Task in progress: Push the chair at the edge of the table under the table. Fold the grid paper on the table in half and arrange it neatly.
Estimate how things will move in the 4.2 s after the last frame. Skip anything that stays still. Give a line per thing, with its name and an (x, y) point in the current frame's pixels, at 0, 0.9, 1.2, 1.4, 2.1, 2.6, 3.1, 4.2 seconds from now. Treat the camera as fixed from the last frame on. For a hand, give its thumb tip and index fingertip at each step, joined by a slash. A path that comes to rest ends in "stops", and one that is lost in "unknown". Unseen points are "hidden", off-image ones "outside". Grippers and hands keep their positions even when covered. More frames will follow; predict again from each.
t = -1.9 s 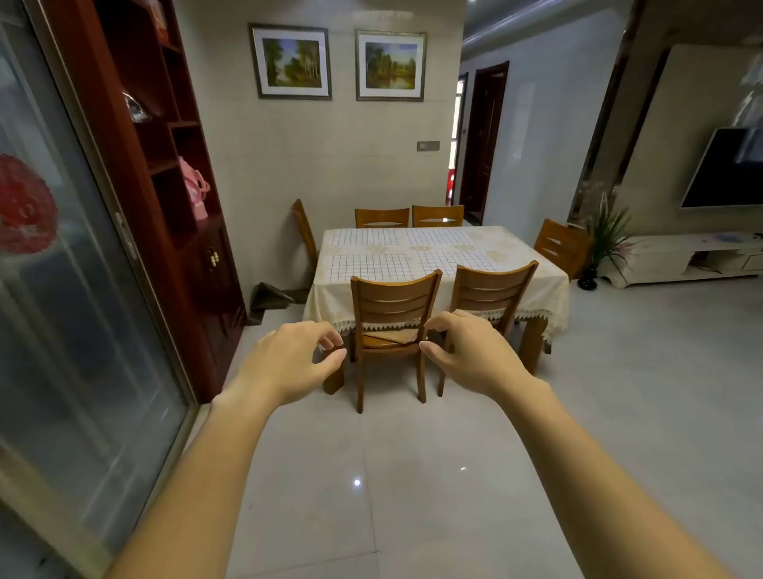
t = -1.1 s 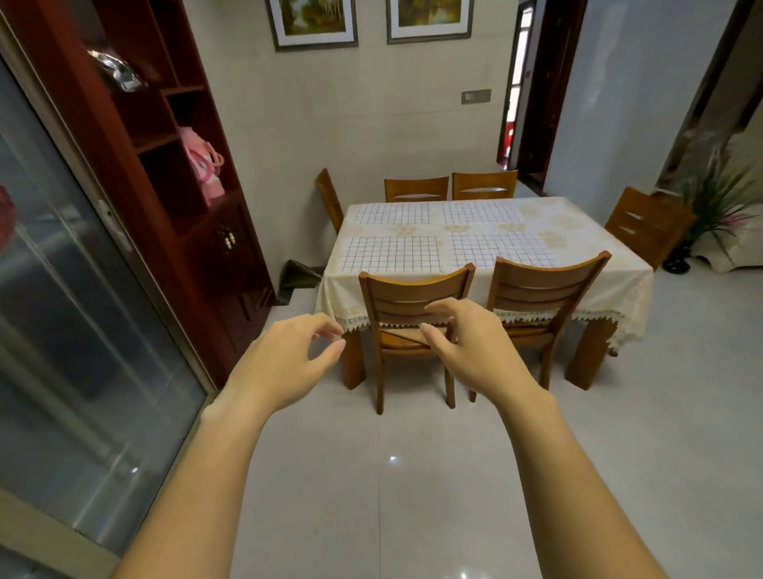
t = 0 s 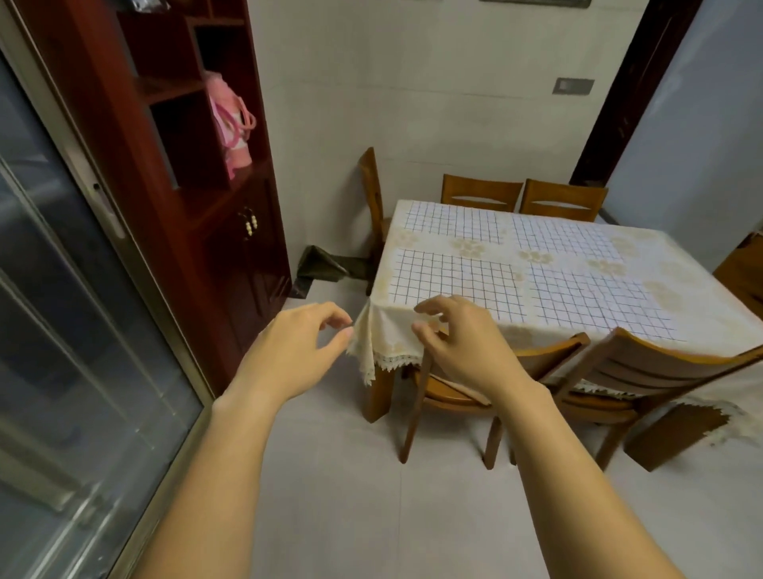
left hand: (350, 328)/(351, 319) (301, 202)/(302, 202) (291, 186)/(292, 184) (289, 162)/(291, 160) (321, 148)/(322, 149) (369, 151)/(373, 149) (441, 169)/(449, 171) (446, 267)/(467, 263)
right hand: (415, 320)/(416, 306) (334, 187)/(334, 184) (317, 179)/(317, 176) (314, 160)/(317, 158) (344, 153)/(349, 155) (389, 149)/(394, 152) (451, 169)/(460, 172) (451, 269)/(472, 279)

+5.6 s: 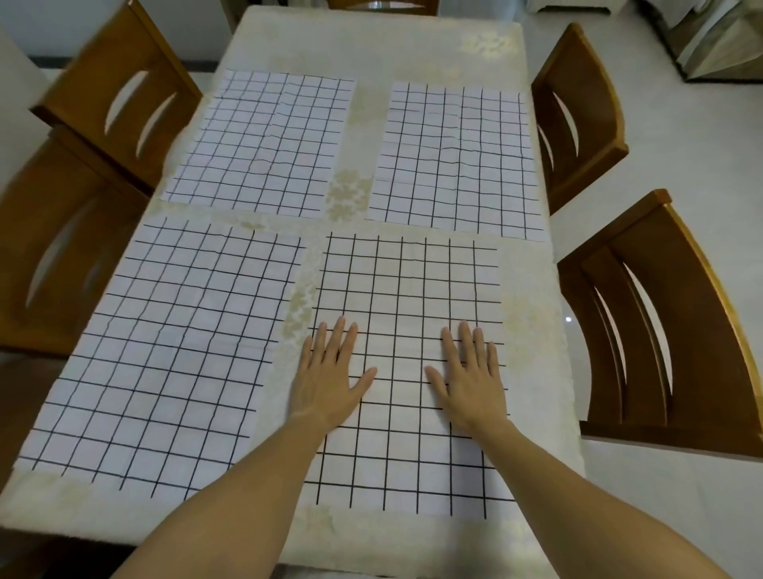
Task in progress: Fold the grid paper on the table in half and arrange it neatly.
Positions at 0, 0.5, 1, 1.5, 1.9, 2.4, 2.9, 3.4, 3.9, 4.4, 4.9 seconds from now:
white grid paper sheet: (405, 358) (432, 368) (436, 382) (432, 389) (390, 364) (375, 356) (380, 350) (382, 352) (389, 350) (383, 352) (350, 350)
left hand: (372, 366)/(348, 322) (402, 379)/(371, 349) (364, 335)/(327, 305) (340, 311)/(328, 311) (261, 320)/(257, 330) (364, 342)/(354, 304) (390, 349)/(380, 310) (405, 344)/(385, 306) (398, 340)/(384, 304) (388, 336)/(382, 303) (387, 341)/(375, 303)
right hand: (432, 366)/(450, 328) (430, 363)/(459, 335) (450, 379)/(452, 335) (418, 360)/(434, 323) (375, 348)/(399, 311) (378, 333)/(392, 297) (429, 341)/(454, 309) (471, 344)/(523, 329) (518, 328)/(517, 340) (491, 294)/(483, 320) (396, 290)/(397, 322)

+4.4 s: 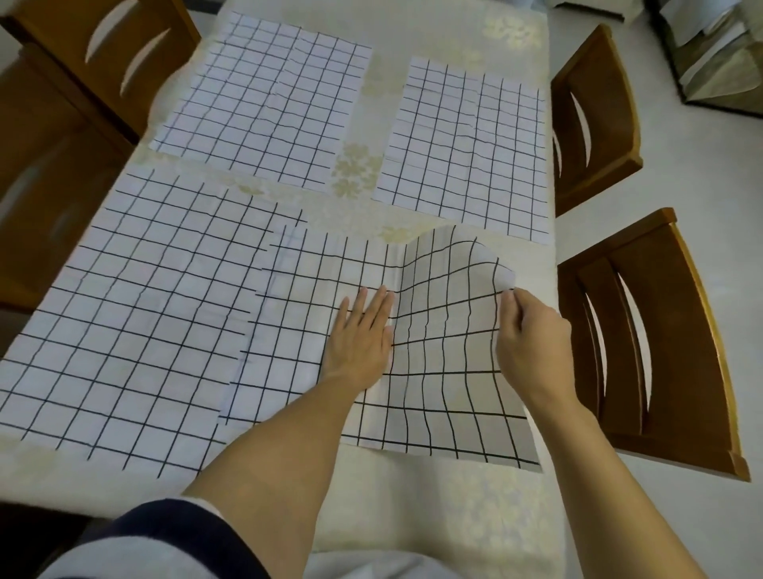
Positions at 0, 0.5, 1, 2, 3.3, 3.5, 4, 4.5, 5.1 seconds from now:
white grid paper sheet: (384, 340) (352, 335) (317, 332) (312, 331) (315, 334) stops
left hand: (389, 324)/(384, 289) (386, 329)/(379, 288) (262, 257)/(301, 269) (264, 291)/(248, 264) (387, 392)/(372, 337) (390, 395)/(379, 340) (374, 378)/(367, 335) (379, 438)/(362, 366) (357, 355)/(385, 323)
right hand: (507, 295)/(496, 321) (414, 280)/(415, 315) (302, 273)/(307, 255) (335, 334)/(358, 296) (390, 326)/(394, 295) (393, 301)/(398, 273) (381, 301)/(386, 268) (370, 331)/(381, 290) (379, 355)/(387, 374)

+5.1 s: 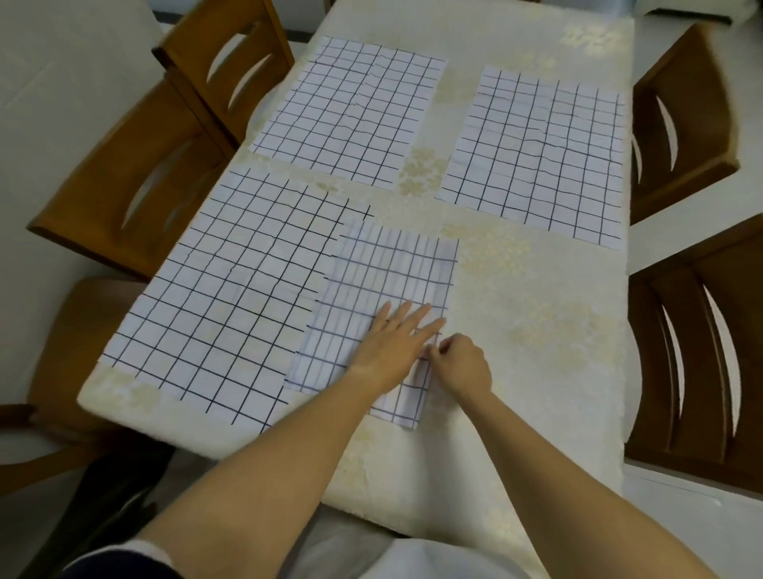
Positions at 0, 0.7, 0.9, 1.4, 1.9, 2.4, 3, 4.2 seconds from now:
white grid paper sheet: (373, 320) (443, 387) (452, 381) (451, 377) (449, 353) stops
left hand: (411, 339)/(439, 311) (458, 323)/(451, 320) (458, 311)/(442, 317) (411, 313)/(405, 313) (410, 278)/(406, 271) (446, 319)/(445, 286) (434, 323)/(431, 285) (440, 315)/(433, 279)
right hand: (431, 343)/(438, 361) (506, 356)/(515, 364) (503, 325)/(502, 318) (510, 325)/(542, 321) (525, 309)/(533, 303) (457, 316)/(463, 292) (456, 323)/(470, 292) (482, 319)/(502, 289)

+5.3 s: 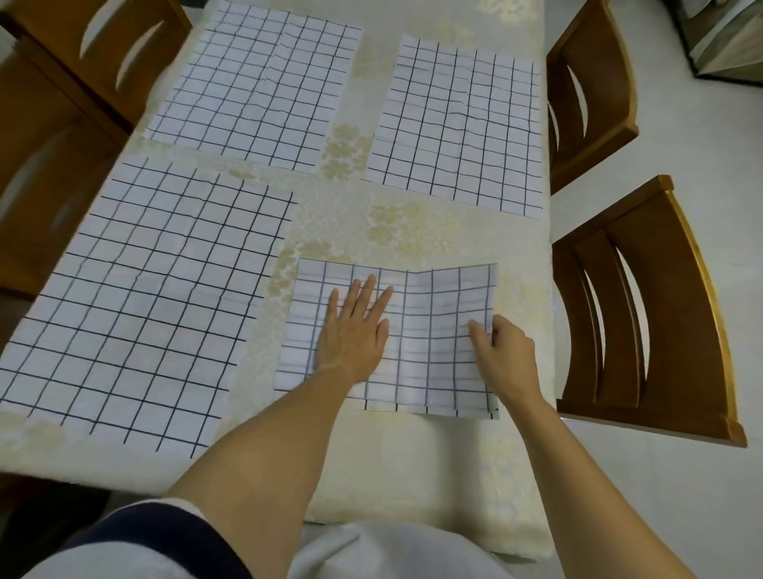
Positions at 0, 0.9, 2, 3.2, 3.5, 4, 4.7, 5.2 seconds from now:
white grid paper sheet: (393, 338) (377, 336) (345, 332) (335, 332) stops
left hand: (384, 316)/(382, 281) (387, 315)/(386, 282) (361, 257)/(375, 264) (309, 286)/(294, 271) (331, 284)/(327, 256) (357, 306)/(342, 266) (344, 303)/(323, 264) (363, 332)/(367, 297)
right hand: (472, 321)/(475, 340) (441, 296)/(434, 327) (369, 299)/(383, 267) (365, 346)/(374, 313) (360, 347)/(372, 312) (361, 332)/(378, 306) (364, 300)/(383, 266) (372, 336)/(383, 302)

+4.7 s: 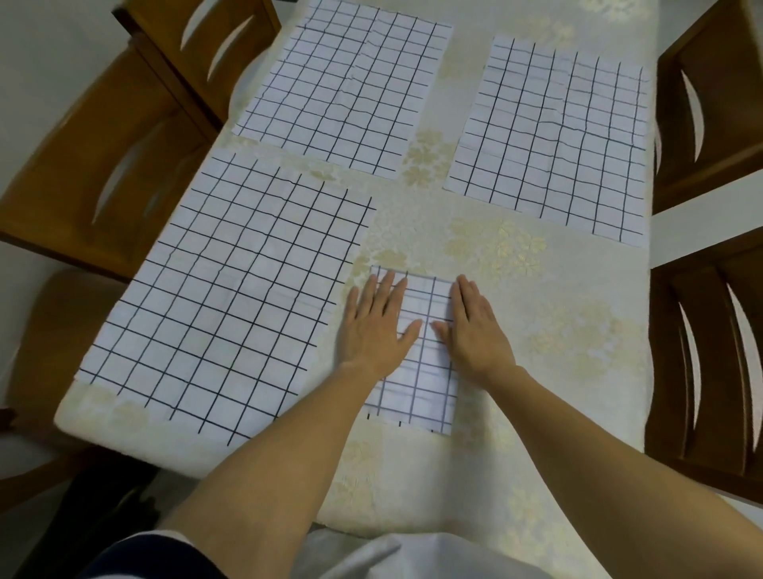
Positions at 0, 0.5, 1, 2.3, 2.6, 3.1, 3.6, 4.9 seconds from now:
white grid paper sheet: (408, 349) (406, 347) (409, 348) (433, 385) (455, 367) (467, 355) stops
left hand: (417, 319)/(398, 276) (434, 352)/(441, 315) (461, 331)/(469, 299) (469, 337)/(463, 323) (463, 311)/(451, 310) (428, 296)/(423, 291) (412, 334)/(427, 290) (433, 325)/(409, 283)
right hand: (438, 318)/(460, 283) (445, 358)/(457, 322) (447, 405)/(463, 359) (479, 361)/(486, 368) (506, 325)/(507, 325) (536, 311)/(540, 298) (455, 343)/(455, 305) (496, 339)/(525, 305)

